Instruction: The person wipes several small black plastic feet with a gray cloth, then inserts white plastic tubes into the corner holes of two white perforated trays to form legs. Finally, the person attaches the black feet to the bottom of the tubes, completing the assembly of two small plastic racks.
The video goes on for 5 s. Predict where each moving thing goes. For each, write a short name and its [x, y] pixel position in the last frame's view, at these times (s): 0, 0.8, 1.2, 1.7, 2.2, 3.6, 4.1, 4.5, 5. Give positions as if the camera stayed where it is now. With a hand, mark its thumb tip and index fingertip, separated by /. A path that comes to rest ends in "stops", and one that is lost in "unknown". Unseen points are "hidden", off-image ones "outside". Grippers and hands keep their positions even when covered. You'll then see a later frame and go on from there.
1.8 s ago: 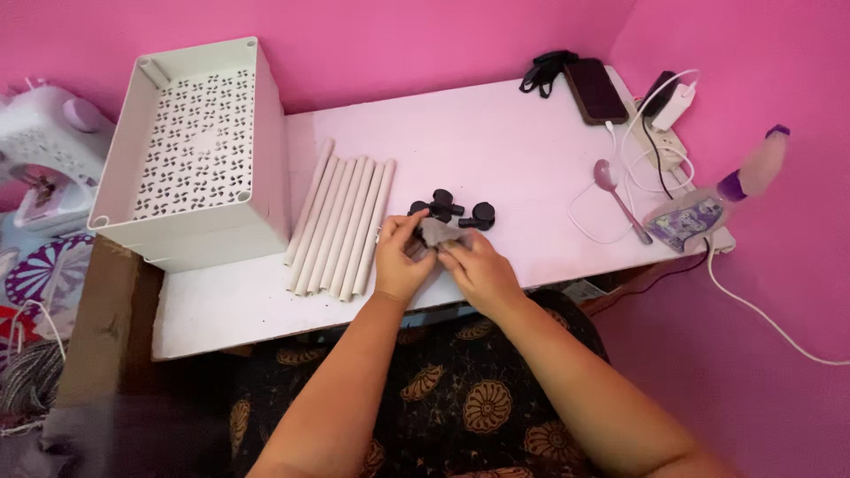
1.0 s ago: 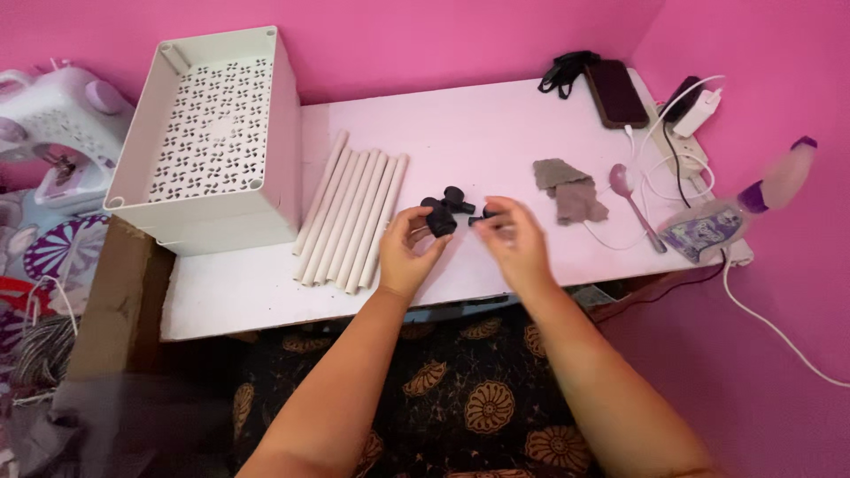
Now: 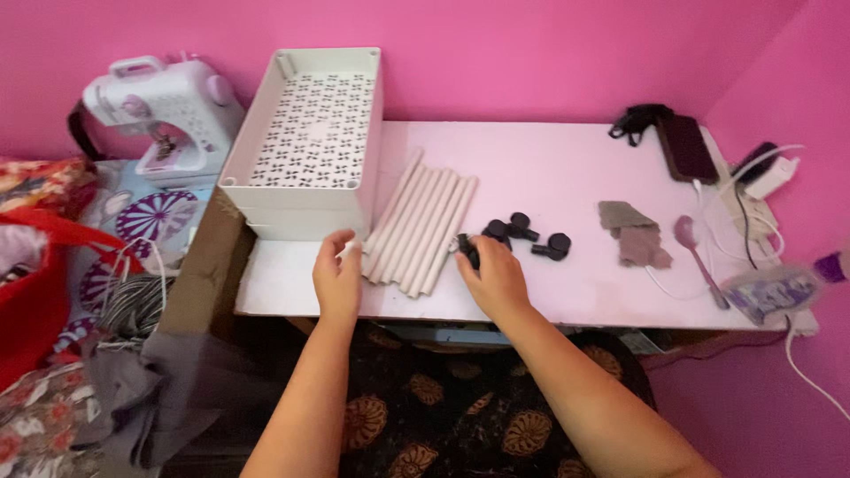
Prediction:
black plastic caster foot: [467, 250] [449, 218] [510, 194] [540, 182] [534, 192] [513, 206] stops
cluster of black caster feet: [526, 235] [526, 235] [562, 221] [581, 217] [587, 222] [636, 224] stops
white perforated tray: [311, 126] [311, 126] [311, 126] [311, 126] [311, 126] [308, 131] [398, 146] [450, 172] [445, 183]
white plastic tube: [393, 199] [408, 191] [431, 175] [432, 175] [428, 178] [444, 178] [493, 181] [504, 185] [518, 191]
white plastic tube: [394, 219] [411, 211] [439, 194] [450, 188] [446, 191] [451, 195] [501, 196] [531, 195] [536, 210]
white plastic tube: [401, 224] [422, 218] [448, 203] [458, 196] [457, 203] [469, 205] [517, 206] [542, 204] [543, 207]
white plastic tube: [410, 226] [432, 222] [457, 205] [467, 199] [467, 200] [474, 204] [541, 203] stops
bunch of white plastic tubes: [437, 232] [453, 225] [482, 206] [498, 194] [580, 204] stops
left hand: [357, 246]/[351, 234] [415, 261]/[397, 235] [456, 247]/[434, 218] [465, 236]/[447, 213] [446, 237]/[428, 212] [349, 212]/[312, 193] [433, 243]/[403, 221] [482, 266]/[460, 244] [481, 268]/[453, 244]
right hand: [460, 258]/[473, 249] [458, 235]/[476, 216] [493, 222]/[508, 205] [511, 217]/[528, 206] [515, 216]/[534, 211] [428, 237]/[442, 210] [474, 235]/[492, 208] [503, 251]/[511, 206] [516, 230]/[521, 221]

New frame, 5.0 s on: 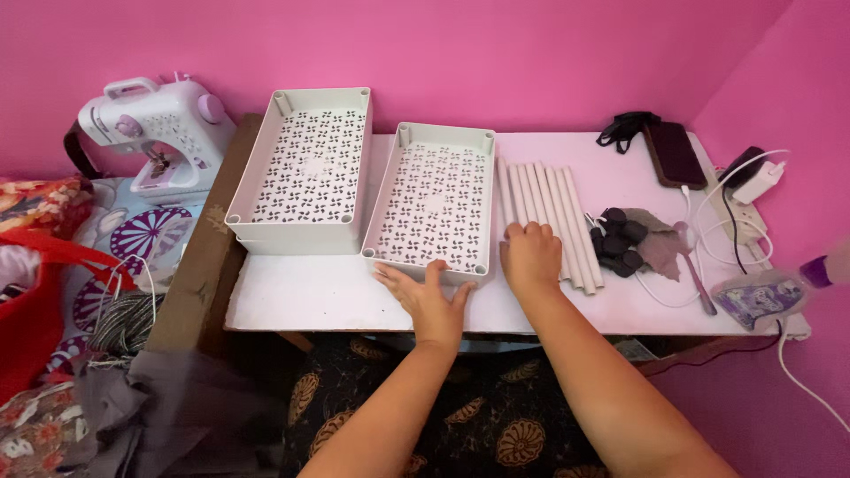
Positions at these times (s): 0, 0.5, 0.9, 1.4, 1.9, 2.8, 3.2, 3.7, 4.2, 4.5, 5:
white plastic tube: [506, 206] [531, 195] [565, 197] [548, 191] [525, 195] [491, 202] [494, 191] [502, 190] [505, 198] [500, 201] [507, 200]
left hand: [472, 286]/[444, 263] [470, 284]/[447, 271] [472, 287]/[456, 272] [470, 283]/[455, 272] [468, 283]/[454, 274] [467, 286]/[451, 281] [468, 286]/[450, 281] [468, 287]/[453, 281] [462, 288]/[451, 278] [406, 288]/[392, 269] [410, 287]/[392, 272]
right hand: [506, 245]/[511, 236] [536, 212]/[520, 213] [529, 235]/[531, 214] [505, 231]/[512, 232] [478, 218]/[495, 248] [460, 226]/[480, 250] [464, 225]/[484, 248] [467, 232]/[495, 249] [470, 227]/[484, 251] [477, 234]/[484, 238] [473, 217]/[493, 246]

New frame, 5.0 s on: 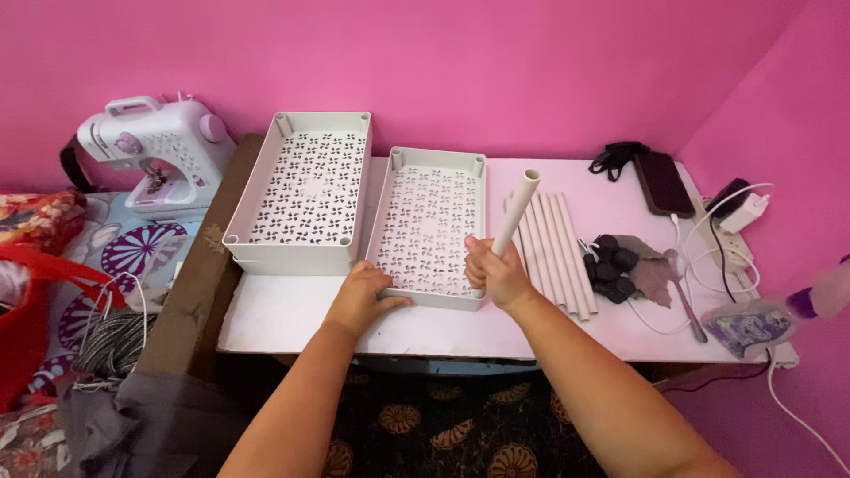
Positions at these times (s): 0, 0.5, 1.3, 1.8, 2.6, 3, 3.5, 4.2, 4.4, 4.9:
white perforated tray: [430, 227] [429, 226] [438, 221] [446, 220] [448, 219] [447, 218] [449, 215] [443, 213] stops
white plastic tube: [507, 227] [518, 216] [523, 218] [543, 197] stops
white plastic tube: [519, 256] [519, 256] [519, 256] [522, 249] [654, 276] [494, 217] [466, 208] [406, 223] [409, 224] [421, 212]
left hand: [408, 306]/[390, 290] [422, 306]/[403, 294] [425, 299]/[407, 276] [421, 293]/[403, 274] [418, 295]/[410, 267] [419, 299]/[410, 267] [419, 299]/[411, 267] [422, 301]/[409, 250] stops
right hand: [472, 239]/[491, 268] [483, 225]/[504, 255] [488, 281]/[491, 245] [515, 286]/[529, 273] [578, 301]/[552, 302] [442, 230]/[454, 252] [419, 226]/[436, 252] [394, 259]/[414, 268] [393, 254]/[411, 268] [397, 247]/[416, 260]

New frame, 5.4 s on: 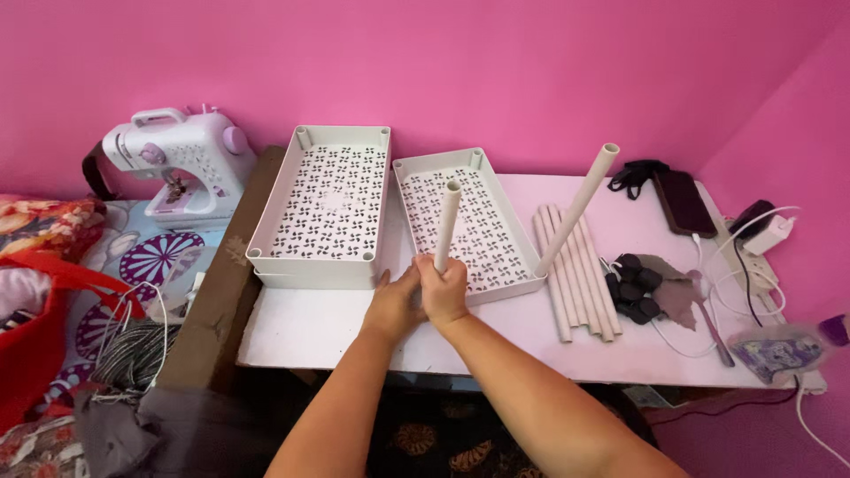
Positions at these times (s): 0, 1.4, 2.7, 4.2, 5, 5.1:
white perforated tray: [464, 226] [463, 225] [472, 235] [530, 264] [502, 242] [491, 240]
white plastic tube: [445, 240] [435, 227] [498, 112] stops
left hand: [434, 309]/[427, 262] [433, 307]/[428, 265] [501, 326]/[480, 289] [451, 294]/[433, 269] [461, 296]/[443, 264] [453, 289]/[438, 258]
right hand: [420, 256]/[419, 276] [411, 279]/[422, 264] [489, 300]/[498, 275] [641, 270]/[637, 259] [521, 290]/[590, 285] [511, 300]/[566, 292]

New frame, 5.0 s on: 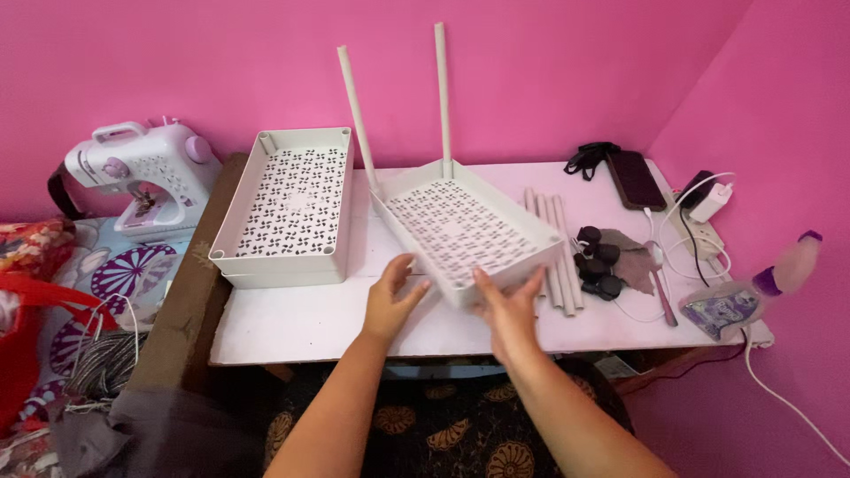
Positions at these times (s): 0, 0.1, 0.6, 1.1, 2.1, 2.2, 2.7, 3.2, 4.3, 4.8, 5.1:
white perforated tray: [460, 228] [450, 228] [426, 230] [421, 232] [411, 227] stops
white plastic tube: [514, 282] [514, 282] [514, 282] [494, 275] [539, 225] [533, 224] [461, 222] [447, 217] [454, 215] stops
left hand: [426, 285]/[408, 256] [418, 278]/[402, 250] [417, 286]/[398, 290] [393, 281]/[387, 277] [422, 295]/[425, 289] [420, 294]/[425, 284] [438, 302]/[428, 290] [439, 304]/[423, 296] stops
right hand: [479, 272]/[547, 263] [470, 283]/[526, 272] [458, 307]/[491, 282] [500, 294]/[511, 280] [541, 216]/[543, 222] [535, 216]/[536, 226] [454, 237]/[477, 254] [442, 239]/[465, 261] [451, 227]/[456, 253] [452, 228]/[462, 254] [445, 253]/[465, 269]

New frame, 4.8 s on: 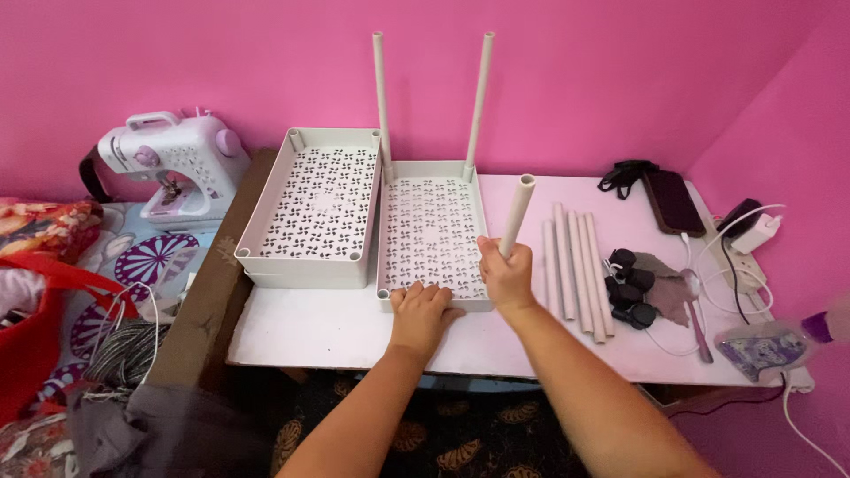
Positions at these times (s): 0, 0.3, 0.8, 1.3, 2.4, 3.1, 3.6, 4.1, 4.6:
white plastic tube: [551, 278] [551, 278] [551, 278] [551, 278] [559, 278] [535, 265] [447, 199] [441, 218] [425, 239]
left hand: [461, 313]/[446, 304] [460, 313]/[447, 303] [462, 314]/[448, 304] [462, 314]/[448, 305] [430, 305]/[417, 275] [414, 308]/[379, 259] [420, 316]/[387, 260] [426, 322]/[405, 271] [425, 323]/[410, 288]
right hand: [482, 240]/[492, 267] [473, 265]/[493, 283] [481, 247]/[499, 275] [479, 250]/[501, 272] [546, 295]/[565, 284] [499, 267]/[507, 276] [439, 189]/[434, 204] [424, 221]/[428, 231] [397, 255]/[416, 274]

